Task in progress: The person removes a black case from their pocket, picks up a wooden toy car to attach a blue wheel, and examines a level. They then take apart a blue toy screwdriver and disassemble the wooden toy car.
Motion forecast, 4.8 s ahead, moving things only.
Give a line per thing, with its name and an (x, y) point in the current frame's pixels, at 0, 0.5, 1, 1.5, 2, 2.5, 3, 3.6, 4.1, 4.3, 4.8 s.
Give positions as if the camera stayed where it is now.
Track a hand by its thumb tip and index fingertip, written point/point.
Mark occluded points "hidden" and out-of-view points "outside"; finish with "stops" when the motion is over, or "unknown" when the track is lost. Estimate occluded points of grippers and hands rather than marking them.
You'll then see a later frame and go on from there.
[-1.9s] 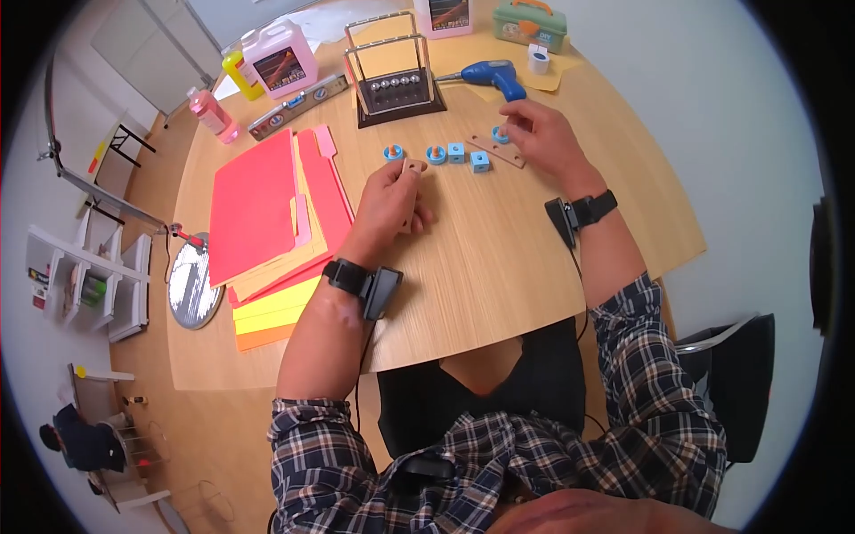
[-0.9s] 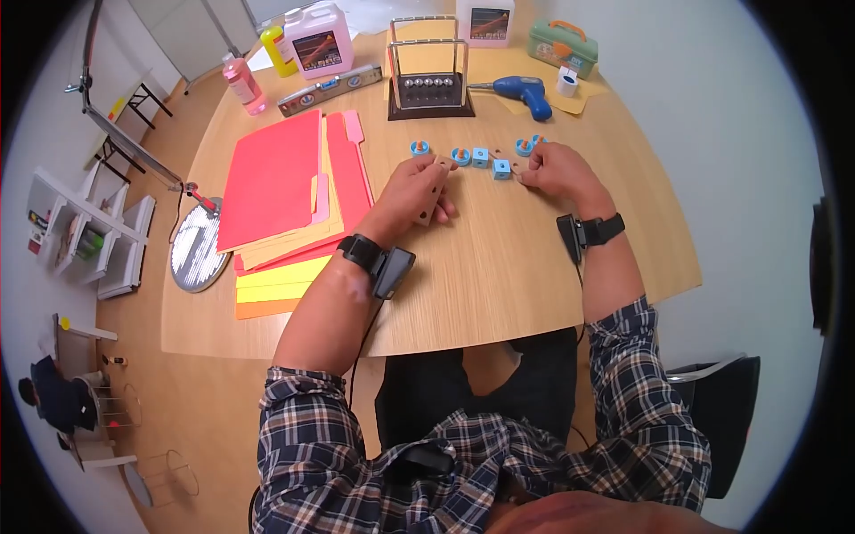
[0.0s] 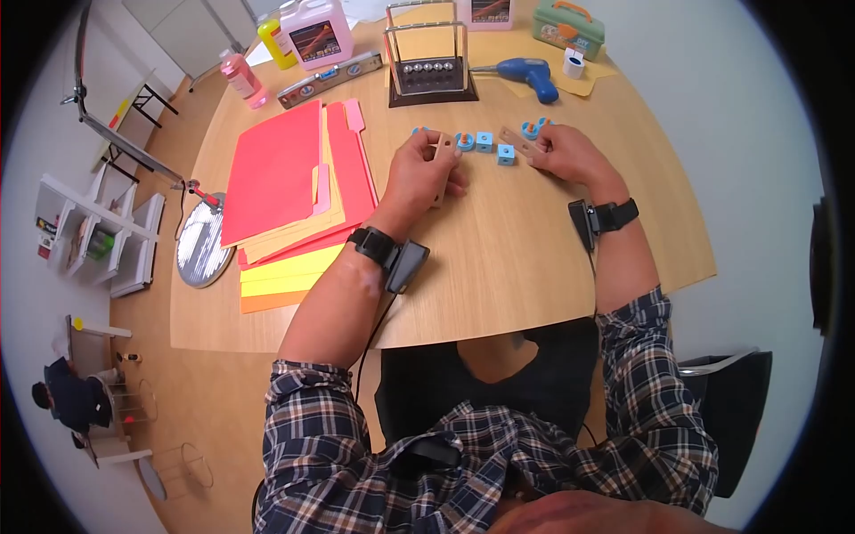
wooden strip with holes: (441, 168) (443, 152) (432, 152) (424, 168) stops
blue toy cube with holes: (506, 154) (506, 154) (506, 154) (506, 154) (506, 154) (506, 154) (510, 154) (493, 135) (501, 149) (490, 153) (503, 154)
blue toy cube with holes: (484, 142) (484, 142) (484, 142) (484, 142) (484, 142) (484, 142) (484, 142) (477, 140) (487, 159) (473, 162) (463, 167)
left hand: (456, 148)/(457, 148) (457, 152)/(453, 141) (442, 151)/(429, 136) (521, 424)/(546, 421) (512, 442)/(520, 440) (497, 436)/(503, 436) (493, 176)/(493, 166) (468, 152)/(469, 143) (462, 162)/(455, 144) (480, 172)/(470, 150) (468, 175)/(461, 156)
right hand: (535, 161)/(549, 156) (534, 161)/(548, 155) (538, 154)/(548, 146) (534, 138)/(538, 138) (527, 141)/(530, 141) (526, 139)/(529, 140) (506, 165)/(505, 143) (485, 145)/(488, 127) (489, 167)/(493, 146) (479, 166)/(480, 150) (492, 168)/(495, 148)

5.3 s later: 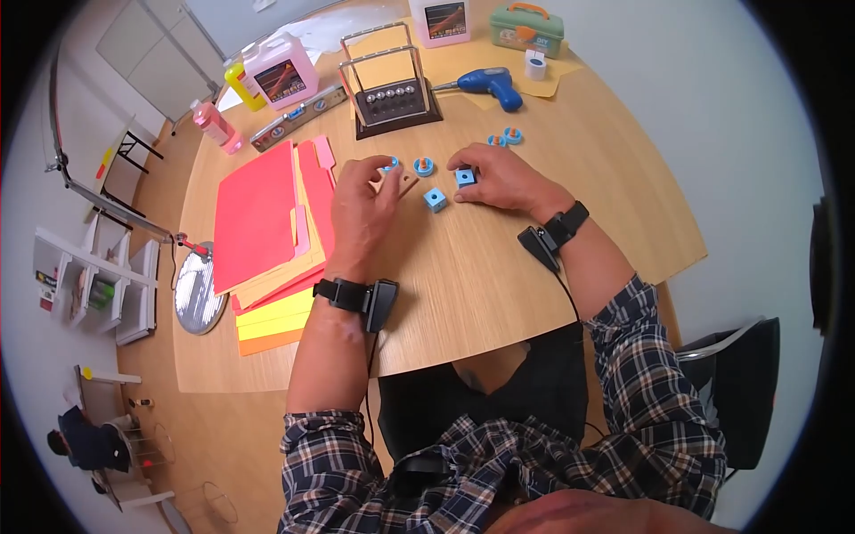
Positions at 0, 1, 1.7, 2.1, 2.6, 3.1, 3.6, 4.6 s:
wooden strip with holes: (405, 186) (409, 188) (411, 189) (403, 190) (401, 179) (393, 158) (377, 152) (400, 185)
blue toy cube with holes: (465, 176) (463, 176) (464, 176) (461, 177) (453, 187) (444, 150) (477, 129) (452, 141)
blue and orange toy screw: (391, 164) (391, 164) (391, 164) (391, 164) (391, 164) (391, 164) (391, 164) (418, 175)
left hand: (401, 177)/(391, 164) (406, 197)/(399, 192) (409, 200)/(400, 195) (405, 198)/(398, 188) (406, 184)/(405, 177) (402, 149)/(403, 154) (383, 142)/(385, 142) (407, 169)/(411, 169)
right hand: (460, 197)/(454, 168) (461, 195)/(454, 168) (462, 194)/(455, 171) (462, 190)/(456, 163) (444, 209)/(436, 188) (445, 161)/(446, 143) (473, 140)/(478, 129) (449, 154)/(455, 139)

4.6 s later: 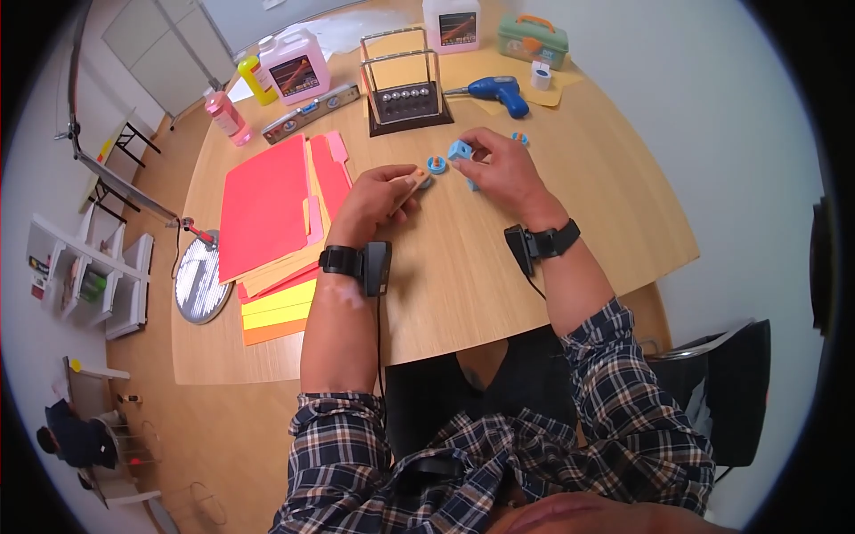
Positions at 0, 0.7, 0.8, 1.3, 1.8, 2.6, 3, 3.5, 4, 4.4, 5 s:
wooden strip with holes: (407, 191) (410, 208) stops
blue toy cube with holes: (460, 151) (429, 181) stops
blue and orange toy screw: (425, 182) (429, 200) stops
left hand: (414, 176)/(418, 175) (417, 190)/(423, 193) (417, 191)/(423, 194) stops
right hand: (457, 164)/(463, 149) (437, 187)/(430, 171) (438, 187)/(429, 172) (426, 196)/(420, 173) (437, 201)/(432, 181) (458, 180)/(438, 168) (444, 192)/(435, 173) (423, 194)/(431, 178) (424, 185)/(431, 175) (422, 185)/(442, 179) (431, 193)/(430, 177)

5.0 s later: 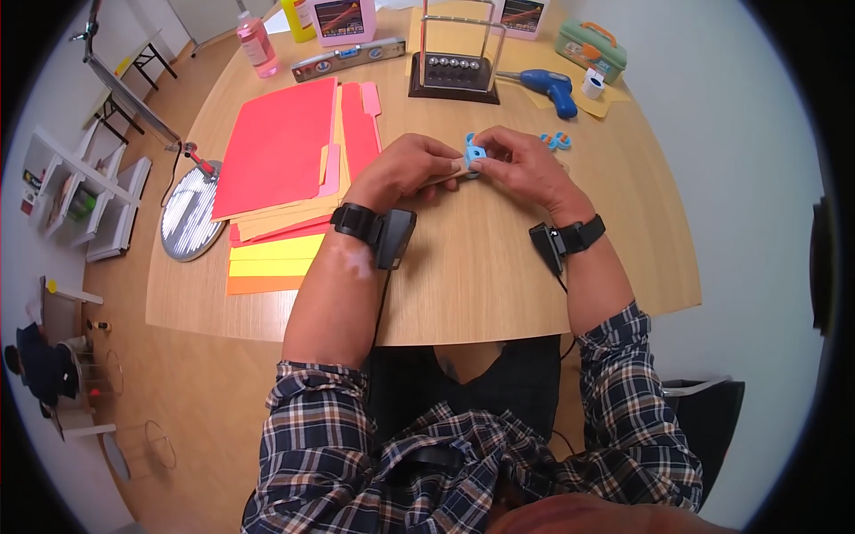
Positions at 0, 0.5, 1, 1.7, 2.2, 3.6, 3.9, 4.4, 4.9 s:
wooden strip with holes: (446, 176) (447, 176) (447, 174) (447, 175) (449, 174) (448, 174) (443, 163) (447, 144) (449, 140)
blue toy cube with holes: (476, 156) (474, 154) (471, 159) (473, 153) (477, 154) (476, 155) (470, 143) (465, 120) (472, 125)
blue and orange toy screw: (472, 175) (472, 175) (471, 173) (473, 174) (474, 172) (475, 174) (475, 162) (476, 140) (477, 142)
left hand: (460, 164)/(463, 168) (462, 164)/(463, 169) (460, 165)/(462, 167) (461, 165)/(462, 168) (463, 164)/(462, 169) (462, 165)/(462, 168) (450, 155)/(459, 156) (445, 129)/(459, 139) (450, 137)/(454, 132)
right hand: (476, 164)/(477, 147) (476, 158)/(484, 154) (478, 149)/(495, 159) (479, 158)/(479, 145) (473, 162)/(480, 147) (477, 158)/(479, 149) (512, 132)/(513, 132) (494, 150)/(497, 128) (537, 136)/(541, 130)

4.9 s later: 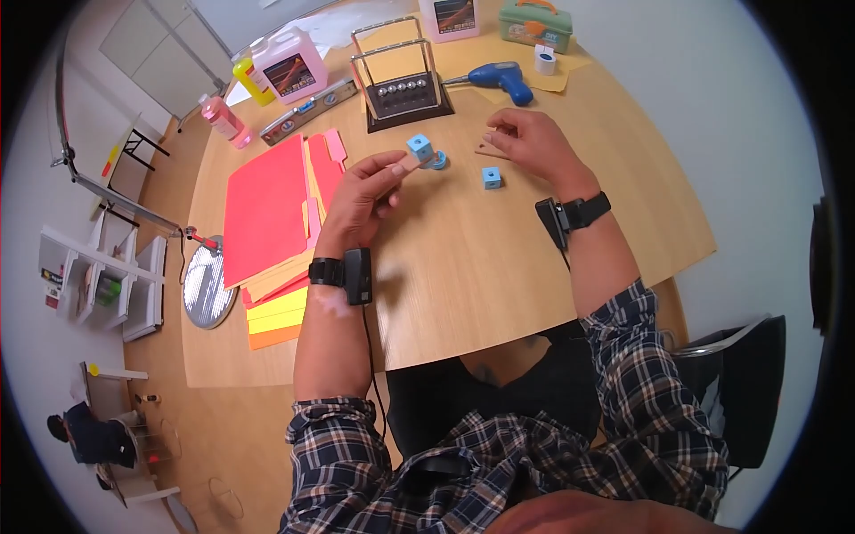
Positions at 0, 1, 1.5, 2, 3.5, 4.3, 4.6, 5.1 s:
wooden strip with holes: (402, 170) (391, 172) (406, 160) (417, 160) (429, 162) (451, 174) stops
blue toy cube with holes: (419, 148) (382, 197) (388, 185) (393, 173) hidden hidden hidden hidden
blue toy cube with holes: (492, 178) (492, 178) (489, 174) (487, 171) (481, 168) (471, 153) (464, 157) (464, 160)
blue and orange toy screw: (429, 163) (399, 199) hidden hidden hidden hidden hidden hidden
blue and orange toy screw: (440, 160) (440, 160) (440, 160) (440, 160) (440, 160) (461, 180) stops
left hand: (401, 167)/(407, 159) (386, 153)/(399, 153) (409, 180)/(398, 155) (417, 171)/(404, 158) (419, 174)/(416, 163) (437, 190)/(441, 181) stops
right hand: (488, 136)/(493, 128) (486, 156)/(495, 155) (489, 188)/(489, 171) (487, 185)/(490, 171) (482, 181)/(492, 170) (476, 164)/(472, 151) (469, 166)/(465, 154) (467, 173)/(465, 161)

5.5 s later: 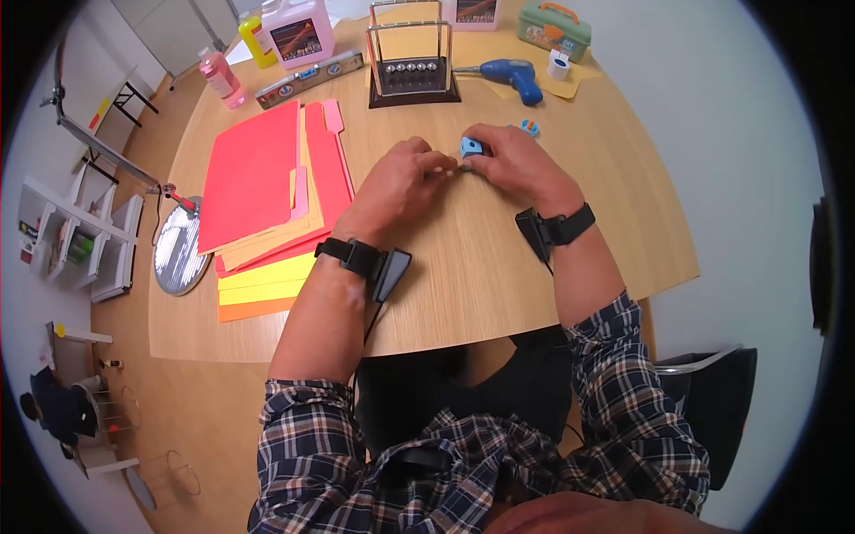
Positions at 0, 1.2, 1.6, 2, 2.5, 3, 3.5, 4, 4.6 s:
right hand: (469, 160)/(469, 146) (471, 167)/(460, 146) (466, 173)/(475, 155) (473, 170)/(471, 146) (475, 167)/(474, 149) (472, 170)/(471, 157) (478, 152)/(488, 153) (495, 157)/(486, 152) (497, 165)/(488, 159)

